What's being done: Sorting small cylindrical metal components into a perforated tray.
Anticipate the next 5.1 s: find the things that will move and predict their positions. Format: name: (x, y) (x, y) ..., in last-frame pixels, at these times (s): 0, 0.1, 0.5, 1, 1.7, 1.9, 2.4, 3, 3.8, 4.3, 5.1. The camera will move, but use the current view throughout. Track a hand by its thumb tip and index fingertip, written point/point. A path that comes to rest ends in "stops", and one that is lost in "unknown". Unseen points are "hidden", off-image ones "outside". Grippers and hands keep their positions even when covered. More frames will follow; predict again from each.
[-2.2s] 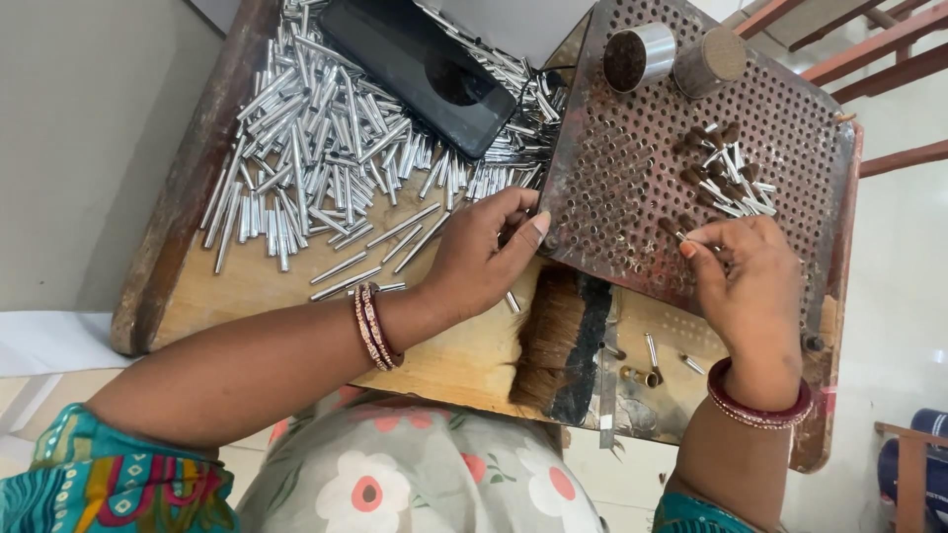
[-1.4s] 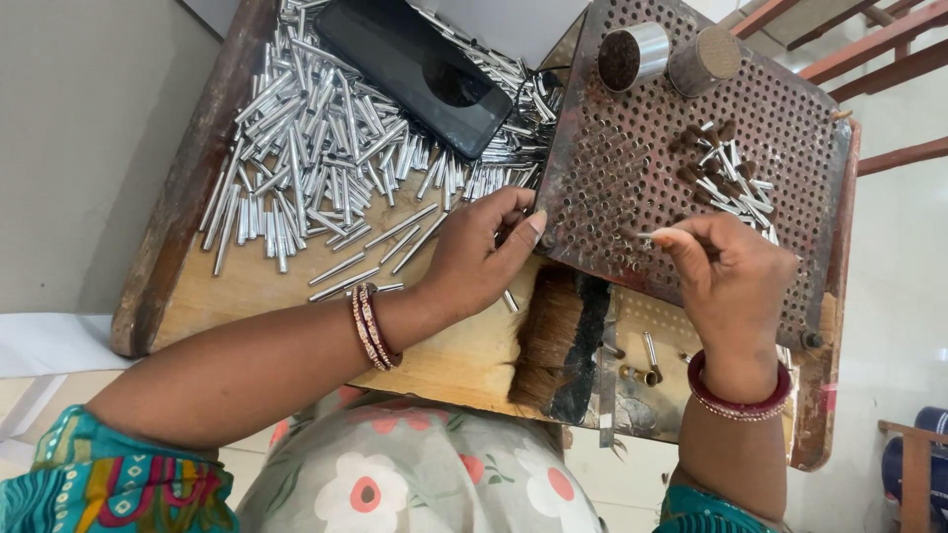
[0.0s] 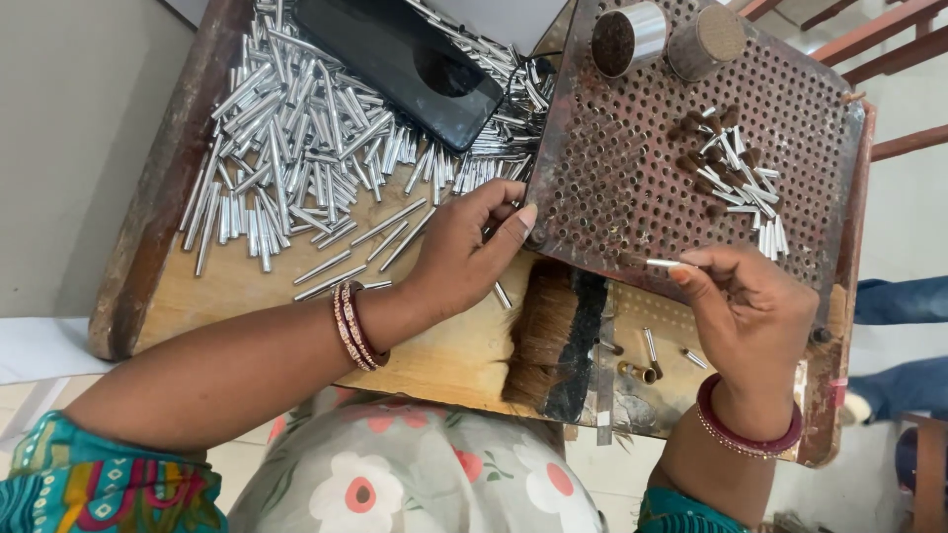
silver ferrule with brown bristles: hidden hidden hidden (712, 176) (682, 263) (667, 266) (637, 257) hidden hidden hidden hidden
silver ferrule with brown bristles: hidden hidden hidden hidden (689, 241) (689, 241) (686, 238) (682, 235) (662, 268) hidden hidden
silver ferrule with brown bristles: hidden hidden hidden hidden hidden hidden hidden hidden (702, 246) (709, 265) (688, 273)
right hand: (681, 263)/(690, 263) (676, 263)/(687, 258) (607, 250)/(656, 246) (712, 190)/(728, 180) (704, 268)/(715, 259) (689, 272)/(699, 254) (638, 241)/(682, 245) (696, 252)/(710, 243) (682, 256)/(701, 260) (738, 278)/(750, 265) (718, 272)/(728, 261)

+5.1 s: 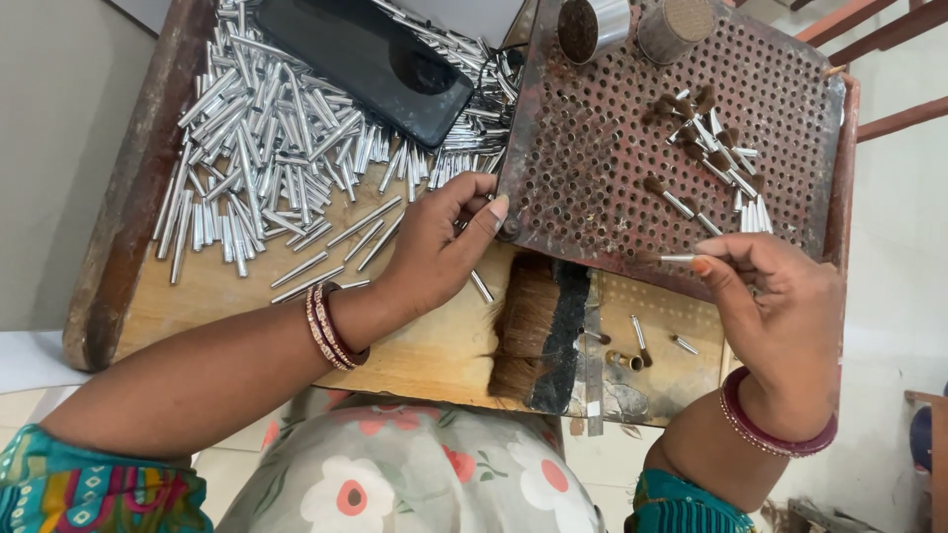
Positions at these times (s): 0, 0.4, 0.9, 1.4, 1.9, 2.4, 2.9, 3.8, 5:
silver ferrule with brown bristles: (668, 195) (668, 195) (667, 192) (684, 258) (665, 259) hidden hidden hidden hidden
silver ferrule with brown bristles: (705, 222) (705, 222) (705, 222) (705, 222) (705, 222) (699, 221) (731, 215) (682, 265) hidden
right hand: (701, 255)/(710, 244) (680, 237)/(703, 248) (681, 208)/(692, 205) (714, 258)/(721, 249) (678, 245)/(700, 247) (717, 235)/(724, 228) (742, 226)/(753, 227) (710, 258)/(720, 260) (742, 252)/(747, 255)

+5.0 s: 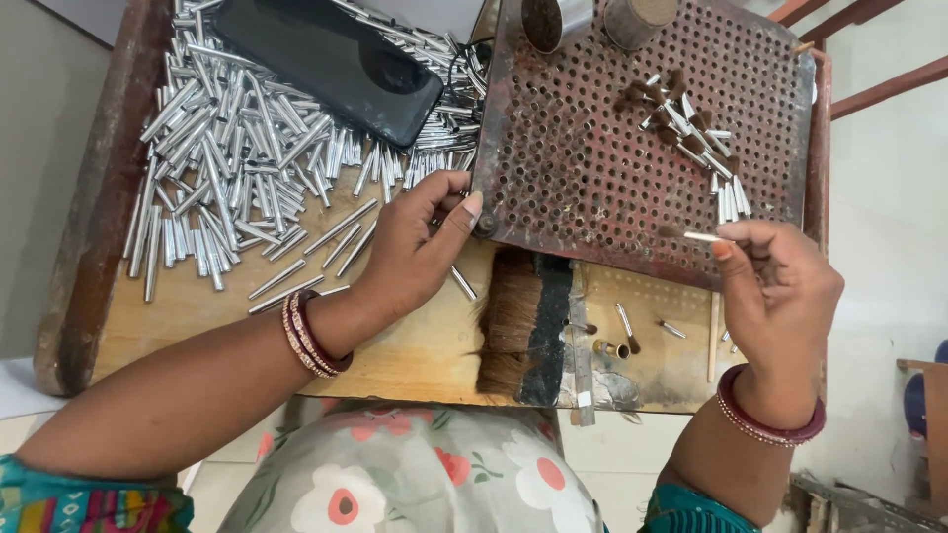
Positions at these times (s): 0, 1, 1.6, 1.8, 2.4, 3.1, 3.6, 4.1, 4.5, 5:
silver ferrule with brown bristles: hidden hidden (686, 160) (712, 177) (654, 237) (596, 315) stops
silver ferrule with brown bristles: hidden hidden hidden hidden hidden (660, 123) (659, 160) (618, 121) hidden hidden
right hand: (719, 238)/(725, 240) (692, 160)/(709, 159) (700, 170)/(710, 172) (717, 186)/(724, 191) (674, 224)/(693, 234) (666, 143)/(680, 133) (689, 166)/(697, 155) (644, 110)/(650, 112) (597, 103)/(637, 121) (670, 169)/(678, 157)

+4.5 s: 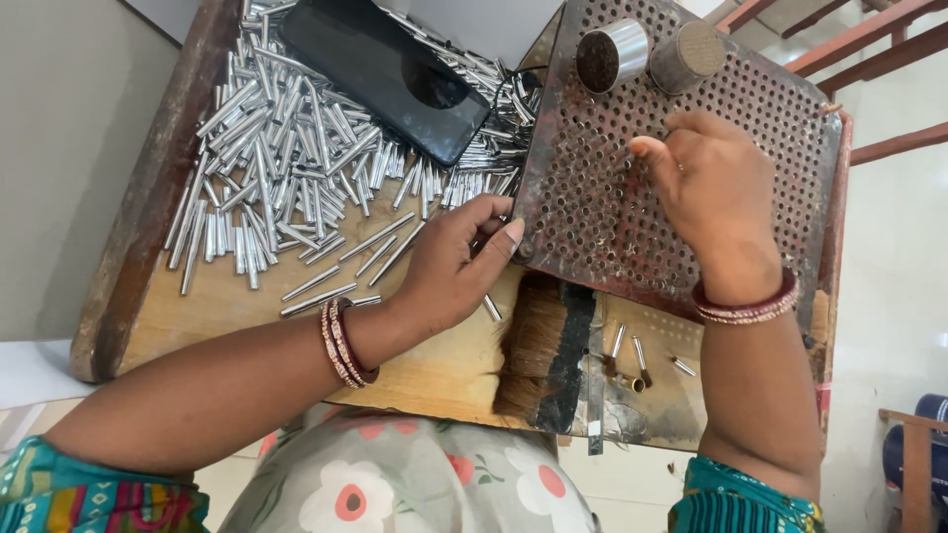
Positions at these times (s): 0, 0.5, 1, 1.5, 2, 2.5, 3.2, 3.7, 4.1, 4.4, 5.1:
silver ferrule with brown bristles: (679, 200) (679, 195) (668, 160) (659, 161) hidden hidden hidden hidden hidden hidden hidden
silver ferrule with brown bristles: hidden hidden hidden hidden hidden hidden (704, 205) (704, 205) (704, 205) (697, 199) (680, 177)
right hand: (636, 144)/(670, 165) (695, 211)/(704, 201) (700, 157)/(705, 163) (685, 137)/(696, 155) (701, 153)/(702, 130) (702, 155)/(708, 131) (718, 175)/(722, 168) (707, 172)/(712, 172) (704, 161)/(716, 161) (713, 215)/(721, 214) (711, 173)/(716, 172)

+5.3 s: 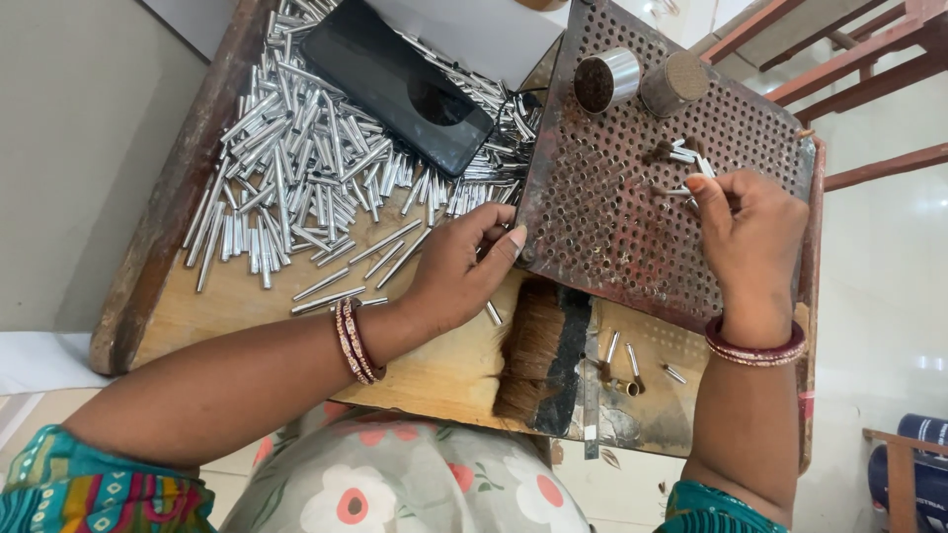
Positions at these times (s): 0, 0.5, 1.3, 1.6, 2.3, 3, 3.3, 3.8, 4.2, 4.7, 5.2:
silver ferrule with brown bristles: hidden (684, 153) (705, 196) (650, 189) (624, 176) hidden hidden hidden hidden hidden hidden
silver ferrule with brown bristles: hidden hidden (664, 138) (664, 138) (664, 138) (661, 140) (691, 151) (652, 191) hidden hidden hidden
silver ferrule with brown bristles: hidden hidden (686, 223) (686, 223) (686, 223) (686, 223) (686, 223) (686, 223) (686, 223) (712, 197) (661, 201)
right hand: (694, 176)/(712, 191) (691, 167)/(701, 148) (704, 210)/(716, 209) (676, 192)/(684, 186) (623, 158)/(660, 171) (682, 154)/(690, 147) (710, 161)/(712, 171) (680, 178)/(691, 189) (681, 187)/(697, 188) (716, 203)/(723, 206) (685, 190)/(699, 200)

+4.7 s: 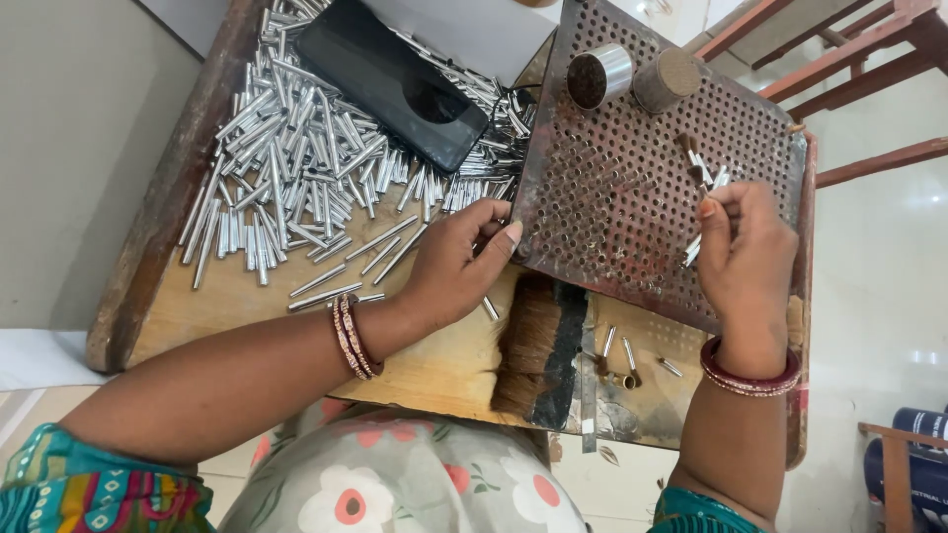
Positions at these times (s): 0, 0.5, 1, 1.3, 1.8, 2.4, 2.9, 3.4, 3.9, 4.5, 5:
silver ferrule with brown bristles: (705, 192) (656, 197) hidden hidden hidden hidden hidden hidden hidden hidden hidden
silver ferrule with brown bristles: hidden hidden hidden hidden (669, 246) (669, 197) (661, 199) hidden hidden hidden hidden
silver ferrule with brown bristles: hidden hidden hidden hidden (661, 253) (661, 253) (661, 253) (661, 253) (674, 201) (631, 197) hidden
right hand: (710, 198)/(717, 201) (679, 186)/(692, 195) (683, 151)/(694, 167) (693, 239)/(721, 258) (668, 260)/(682, 257) (693, 192)/(702, 193) (657, 173)/(699, 198) (660, 164)/(705, 204) (687, 215)/(696, 220) (655, 187)/(670, 197) (623, 170)/(674, 188)

